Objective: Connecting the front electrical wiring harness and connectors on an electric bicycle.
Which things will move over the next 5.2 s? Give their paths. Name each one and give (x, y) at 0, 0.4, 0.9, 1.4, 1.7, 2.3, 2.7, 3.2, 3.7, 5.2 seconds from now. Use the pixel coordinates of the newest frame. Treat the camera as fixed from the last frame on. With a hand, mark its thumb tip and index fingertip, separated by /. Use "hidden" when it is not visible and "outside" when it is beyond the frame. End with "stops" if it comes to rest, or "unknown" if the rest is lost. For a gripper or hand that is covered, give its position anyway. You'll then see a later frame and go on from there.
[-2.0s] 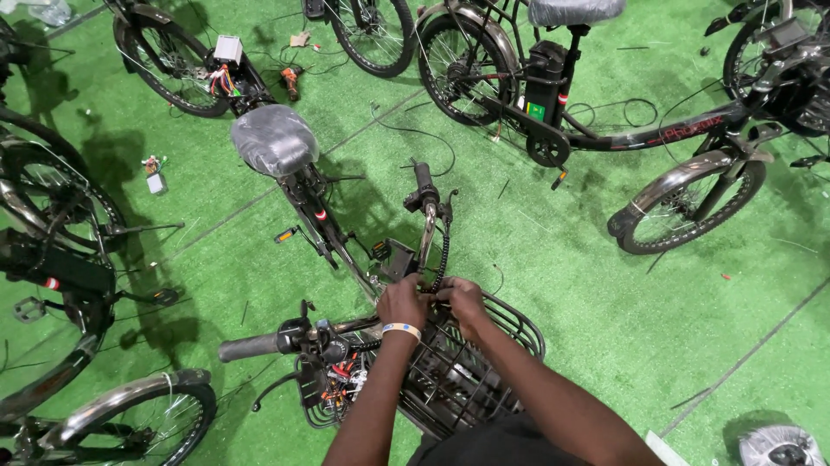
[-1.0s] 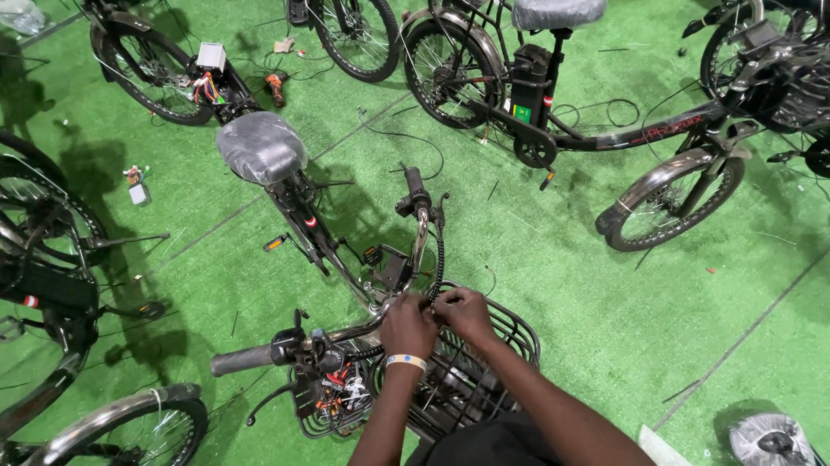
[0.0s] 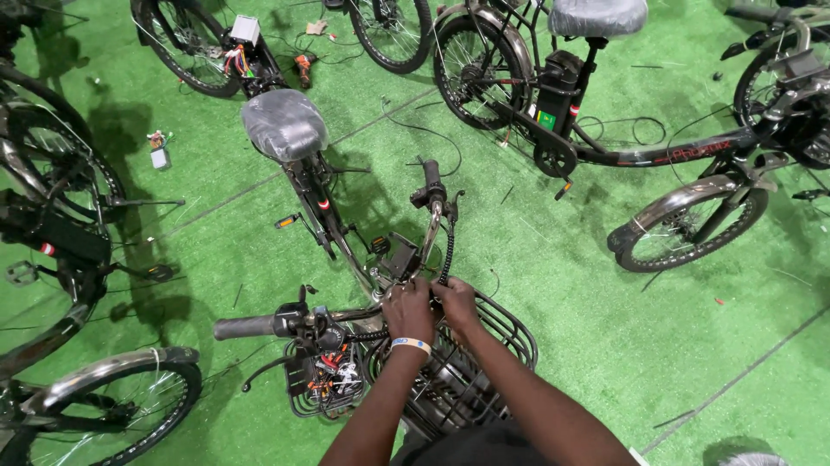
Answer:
black spiral-wrapped wiring harness: (441, 280) (439, 282) (433, 290) (438, 288) (436, 288) (440, 289) (436, 290) (425, 300) stops
left hand: (425, 308)/(421, 287) (426, 311)/(417, 290) (435, 327)/(432, 313) (425, 304)/(428, 303) (427, 301)/(426, 300) (422, 300)/(425, 283) (434, 318)/(424, 294) (426, 344)/(430, 323) (421, 313)/(423, 296) (421, 300)/(416, 315)
right hand: (441, 286)/(439, 284) (427, 285)/(440, 282) (436, 295)/(436, 297) (441, 302)/(441, 298) (444, 297)/(444, 288) (425, 295)/(435, 274) (437, 296)/(440, 296) (432, 301)/(436, 299) (437, 302)/(436, 303) (434, 298)/(432, 293)

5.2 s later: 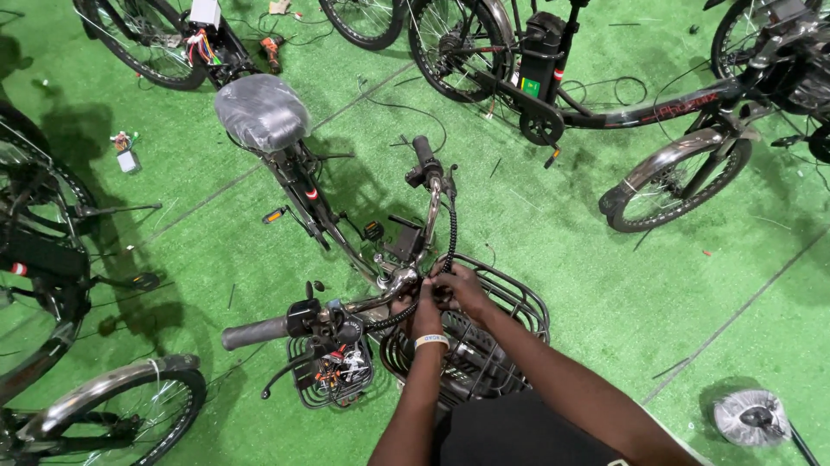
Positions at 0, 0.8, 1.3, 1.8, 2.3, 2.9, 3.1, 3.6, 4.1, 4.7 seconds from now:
left hand: (434, 282)/(428, 297) (427, 283)/(426, 280) (429, 284)/(423, 282) (432, 284)/(415, 287) (435, 279)/(425, 282) (431, 287)/(422, 290) (434, 279)/(414, 282) (429, 277)/(430, 282) (430, 279)/(412, 285) (432, 283)/(425, 285)

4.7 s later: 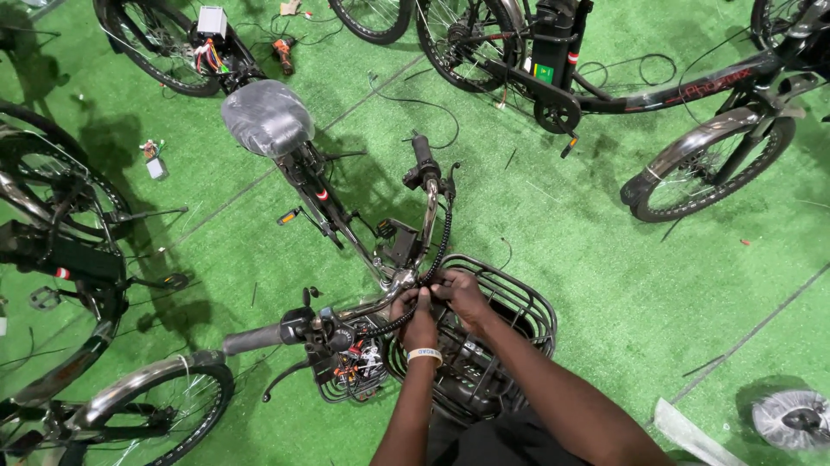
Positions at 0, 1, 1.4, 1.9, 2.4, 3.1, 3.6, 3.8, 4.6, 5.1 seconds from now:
right hand: (427, 285)/(424, 274) (434, 292)/(430, 297) (434, 292)/(432, 292) (432, 284)/(446, 274) (441, 287)/(442, 278) (433, 285)/(441, 285) (450, 288)/(448, 286) (443, 281)/(445, 279) (441, 287)/(444, 277) (439, 290)/(438, 282)

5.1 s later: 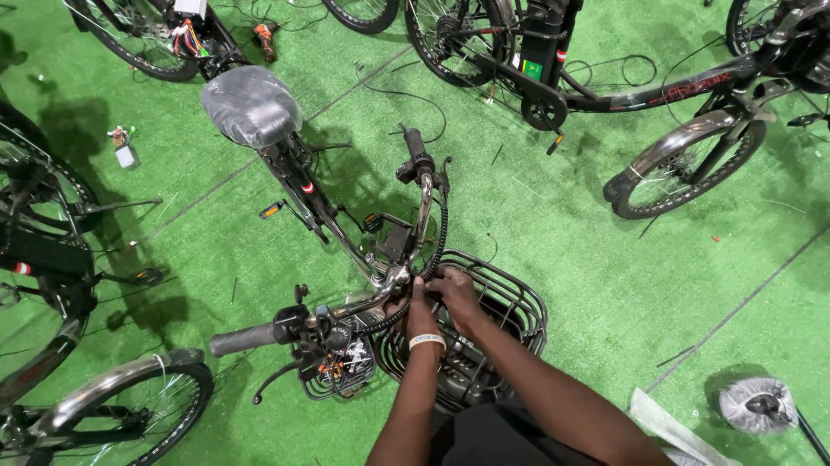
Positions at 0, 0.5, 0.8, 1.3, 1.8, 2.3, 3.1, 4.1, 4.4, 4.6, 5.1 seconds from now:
black spiral-wrapped wiring harness: (427, 273) (429, 273) (431, 275) (428, 277) (432, 283) (424, 293) (416, 287) (422, 283) stops
left hand: (418, 284)/(414, 295) (417, 276)/(408, 288) (426, 283)/(403, 283) (409, 318)/(408, 304) (408, 304)/(425, 282) (413, 288)/(423, 278) (420, 277)/(403, 278) (426, 275)/(419, 274) (425, 278)/(418, 277) (418, 281)/(414, 275) (422, 295)/(418, 283)
right hand: (434, 287)/(433, 279) (423, 280)/(430, 268) (425, 281)/(421, 268) (424, 272)/(437, 263) (441, 291)/(440, 289) (443, 285)/(442, 283) (427, 266)/(422, 277) (430, 281)/(431, 280) (422, 285)/(440, 269) (412, 285)/(440, 261) (417, 279)/(433, 282)

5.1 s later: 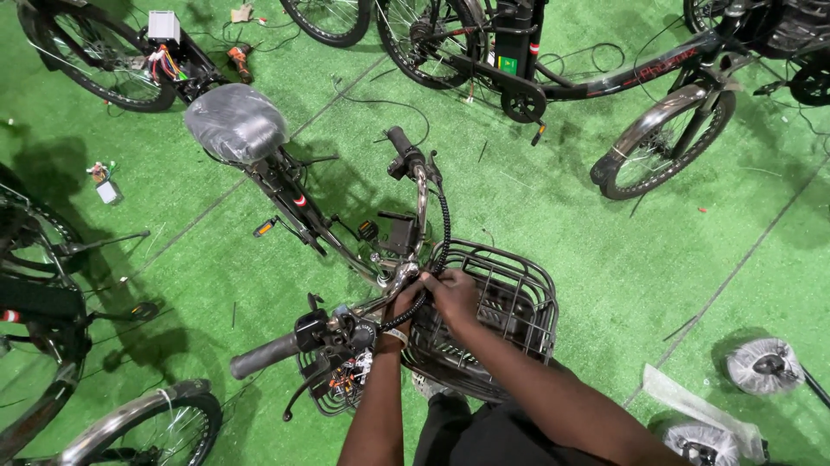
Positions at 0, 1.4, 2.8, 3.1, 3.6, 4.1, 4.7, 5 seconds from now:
left hand: (436, 286)/(430, 275) (436, 275)/(430, 271) (433, 271)/(430, 267) (432, 272)/(423, 269) (440, 271)/(425, 268) (443, 279)/(431, 272) (441, 271)/(433, 264) (434, 269)/(431, 261)
right hand: (429, 271)/(444, 273) (432, 275)/(433, 281) (443, 271)/(445, 267) (438, 275)/(442, 267) (434, 276)/(441, 266) (431, 271)/(436, 276) (446, 281)/(447, 279) (445, 273)/(446, 271)

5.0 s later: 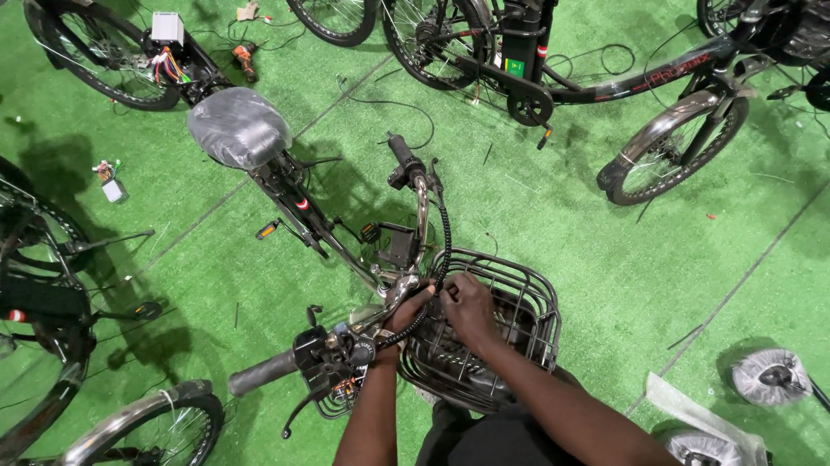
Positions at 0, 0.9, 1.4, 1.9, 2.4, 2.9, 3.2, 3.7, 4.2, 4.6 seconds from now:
left hand: (437, 285)/(434, 276) (430, 286)/(421, 283) (426, 292)/(426, 288) (440, 290)/(438, 287) (437, 290)/(429, 289) (430, 287)/(420, 283) (432, 284)/(422, 281) (430, 289)/(427, 283) (432, 294)/(437, 291) (429, 292)/(418, 294)
right hand: (447, 289)/(448, 287) (430, 287)/(433, 291) (429, 292)/(436, 294) (429, 291)/(435, 292) (447, 290)/(447, 290) (437, 291)/(441, 280) (432, 291)/(448, 270) (428, 289)/(443, 281) (434, 287)/(437, 289) (439, 293)/(440, 287)

